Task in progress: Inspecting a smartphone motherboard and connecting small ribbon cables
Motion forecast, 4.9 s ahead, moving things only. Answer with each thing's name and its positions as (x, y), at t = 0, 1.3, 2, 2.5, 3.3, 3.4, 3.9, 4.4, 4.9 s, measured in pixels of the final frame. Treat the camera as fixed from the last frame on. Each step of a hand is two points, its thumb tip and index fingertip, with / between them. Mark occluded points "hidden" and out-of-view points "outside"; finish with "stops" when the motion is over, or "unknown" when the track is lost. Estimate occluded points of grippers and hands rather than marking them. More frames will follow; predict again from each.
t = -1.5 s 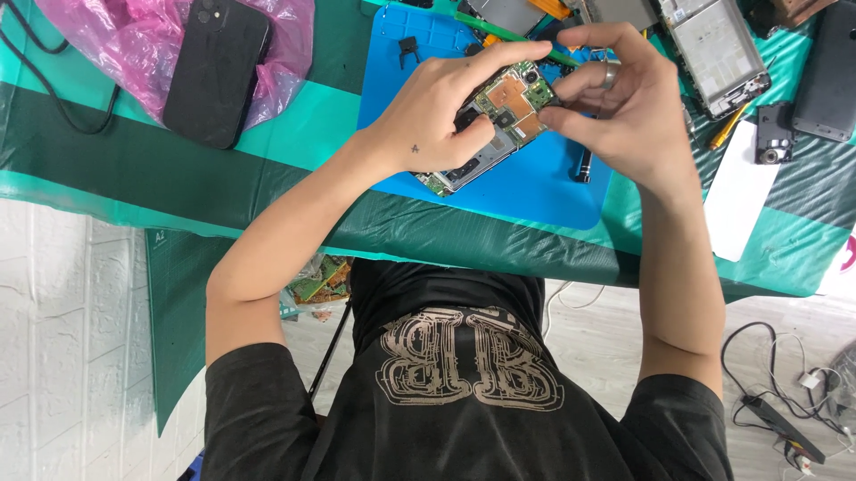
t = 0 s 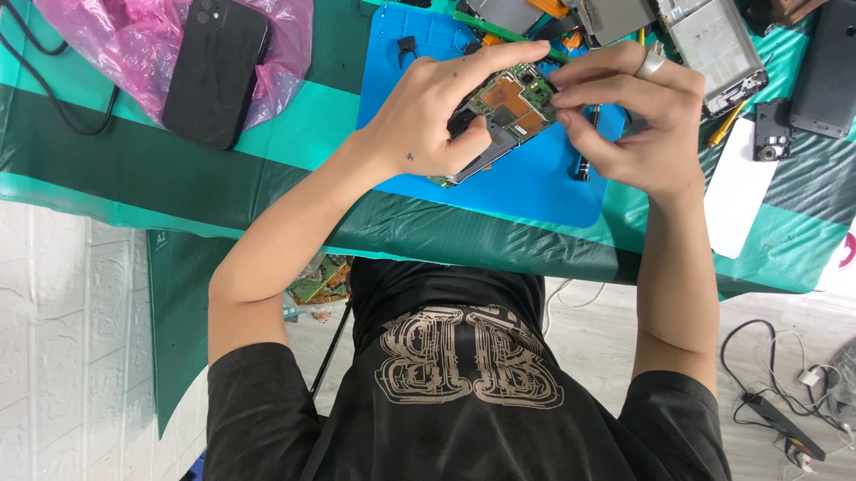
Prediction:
left hand: (486, 108)/(536, 59) (489, 104)/(535, 50) (485, 101)/(531, 41) (483, 100)/(531, 42) (488, 105)/(534, 56) (490, 107)/(536, 57) (486, 106)/(537, 53) (481, 109)/(534, 50) (482, 128)/(534, 97)
right hand: (559, 104)/(557, 104) (542, 109)/(546, 100) (542, 93)/(549, 80) (556, 84)/(560, 78) (553, 85)/(553, 83) (553, 84)/(556, 84) (552, 96)/(552, 78) (550, 96)/(550, 79) (557, 120)/(559, 107)

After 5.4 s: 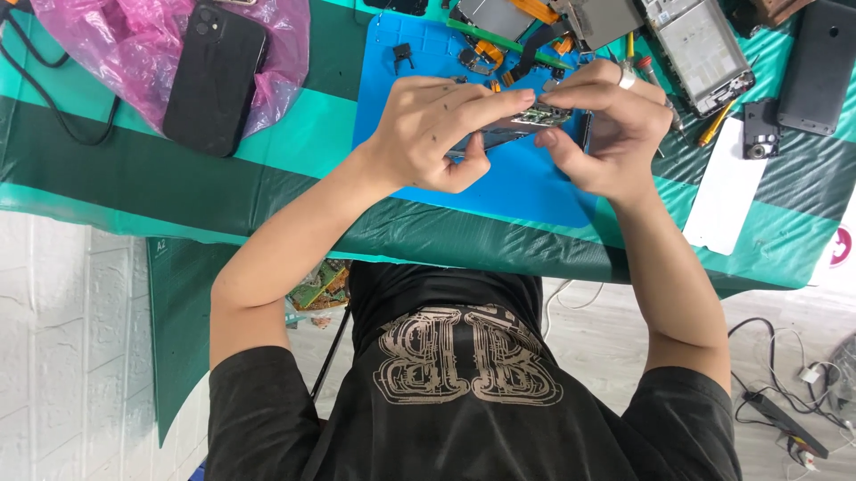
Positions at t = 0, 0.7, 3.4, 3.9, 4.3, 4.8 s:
opened smartphone with exposed motherboard: (498, 128) (499, 113) (415, 39) (426, 44) (435, 48) (447, 54)
left hand: (476, 123)/(522, 98) (481, 113)/(520, 65) outside/(355, 17) unknown
right hand: (539, 129)/(546, 102) (547, 104)/(551, 76) (572, 66)/(567, 42) (543, 62)/(554, 41) (544, 65)/(551, 48) (541, 70)/(547, 66)

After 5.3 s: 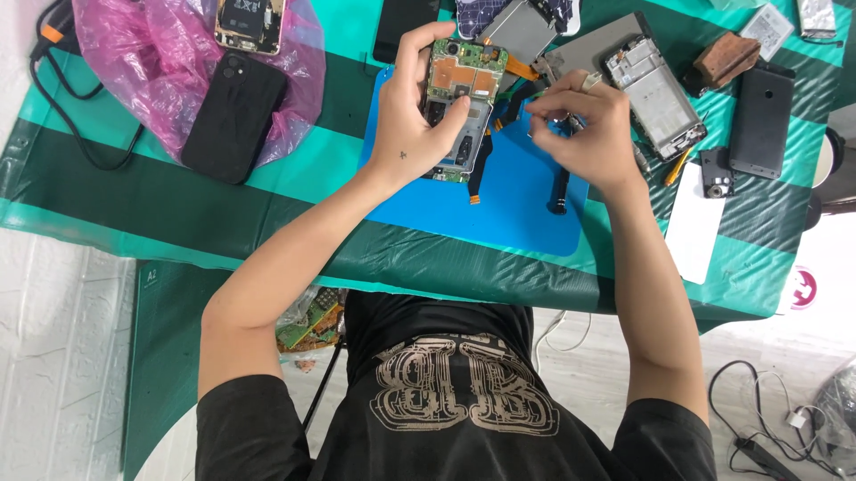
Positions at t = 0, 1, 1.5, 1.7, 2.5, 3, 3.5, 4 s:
opened smartphone with exposed motherboard: (459, 110) (408, 70) (417, 81) (421, 84) (467, 111) (492, 124) (494, 129) (501, 133)
left hand: (471, 94)/(449, 34) (390, 35)/(366, 34) (411, 49)/outside (415, 54)/outside (477, 103)/(463, 48) (493, 134)/(498, 88) (495, 137)/(509, 97) (498, 141)/(513, 105)
right hand: (533, 114)/(528, 106) (530, 111)/(528, 106) (469, 121)/(457, 107) (470, 126)/(473, 114) (541, 102)/(534, 93) (542, 118)/(546, 117) (544, 110)/(546, 111) (548, 115)/(556, 114)

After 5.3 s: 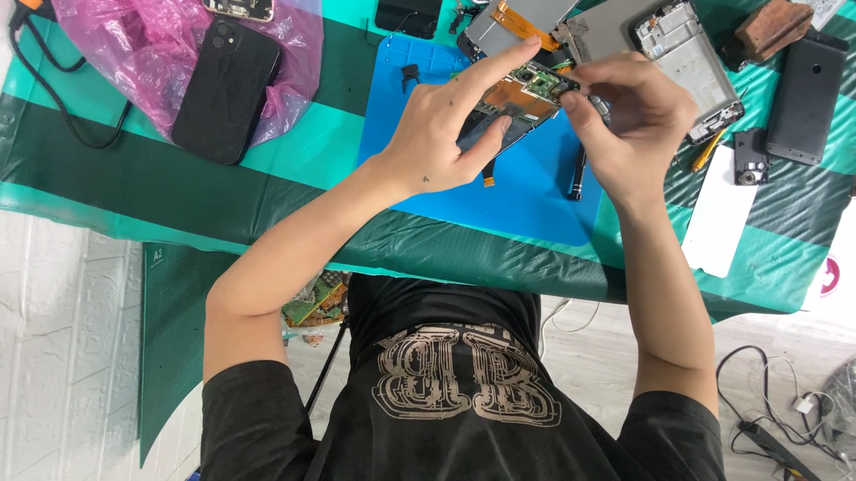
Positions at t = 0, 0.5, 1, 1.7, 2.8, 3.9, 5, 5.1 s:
opened smartphone with exposed motherboard: (510, 110) (517, 112) (514, 117) (516, 124) (515, 117) (482, 96) (500, 90) (503, 94)
tiny black module with ribbon connector: (570, 86) hidden hidden hidden hidden (534, 217) (547, 120) (554, 109)
left hand: (507, 117)/(527, 56) (512, 118)/(533, 65) (512, 122)/(532, 68) (512, 128)/(537, 86) (510, 121)/(528, 76) (491, 83)/(472, 18) (492, 94)/(511, 53) (492, 91)/(517, 58)
right hand: (569, 95)/(578, 78) (554, 104)/(574, 60) (554, 112)/(569, 85) (557, 114)/(573, 88) (558, 103)/(556, 113) (543, 220)/(537, 220) (551, 115)/(551, 113) (546, 109)/(564, 99)

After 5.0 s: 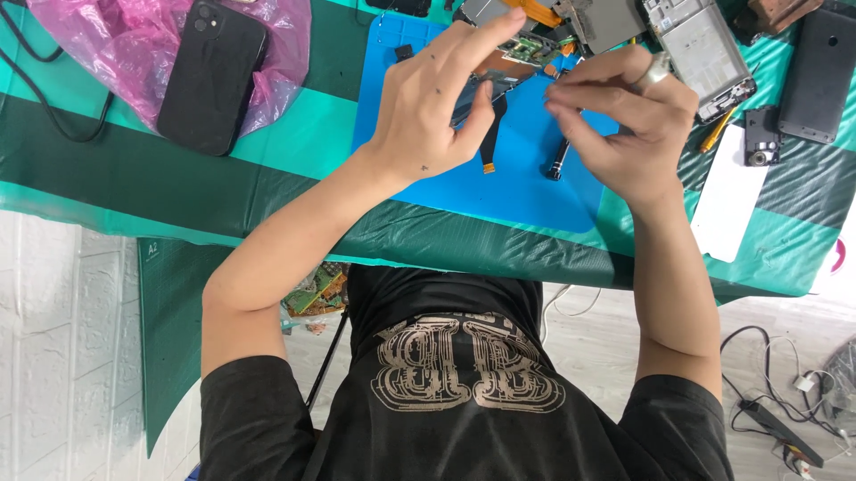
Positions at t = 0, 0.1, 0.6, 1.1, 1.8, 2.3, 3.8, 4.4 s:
opened smartphone with exposed motherboard: (498, 71) (500, 75) (507, 85) (519, 93) (496, 105) stops
tiny black module with ribbon connector: (547, 103) (555, 91) (546, 84) (546, 91) (540, 101) (538, 108) (535, 113) (529, 115)
left hand: (489, 76)/(509, 30) (489, 73)/(515, 36) (531, 85)/(518, 50) (538, 97)/(520, 69) (527, 106)/(495, 90) (530, 112)/(499, 97) (525, 110)/(500, 92) (523, 107)/(501, 92)
right hand: (552, 97)/(551, 95) (547, 91)/(566, 79) (553, 81)/(550, 92) (547, 93)/(548, 102) (548, 99)/(564, 79) (539, 108)/(553, 109) (533, 109)/(543, 95) (531, 118)/(538, 115)

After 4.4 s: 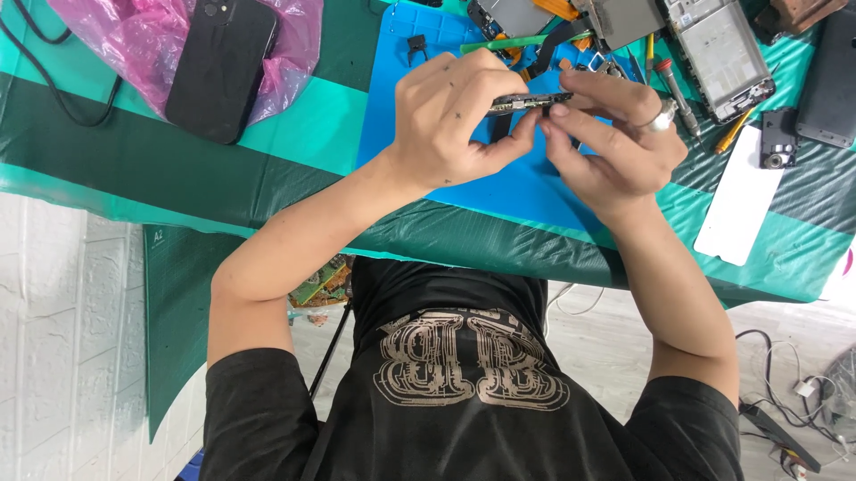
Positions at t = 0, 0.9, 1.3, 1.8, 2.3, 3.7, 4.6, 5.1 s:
opened smartphone with exposed motherboard: (516, 104) (515, 105) (514, 107) (498, 109) (507, 112) (507, 117) stops
left hand: (540, 103)/(518, 87) (546, 106)/(516, 88) (547, 108)/(507, 99) (540, 104)/(496, 98) (549, 115)/(512, 103) (548, 119)/(509, 102) (539, 119)/(497, 108) (545, 120)/(498, 106)
right hand: (548, 114)/(555, 112) (551, 115)/(565, 113) (550, 112)/(563, 112) (548, 109)/(562, 88) (560, 110)/(565, 98) (563, 124)/(564, 119) (554, 115)/(554, 119) (559, 119)/(563, 117)

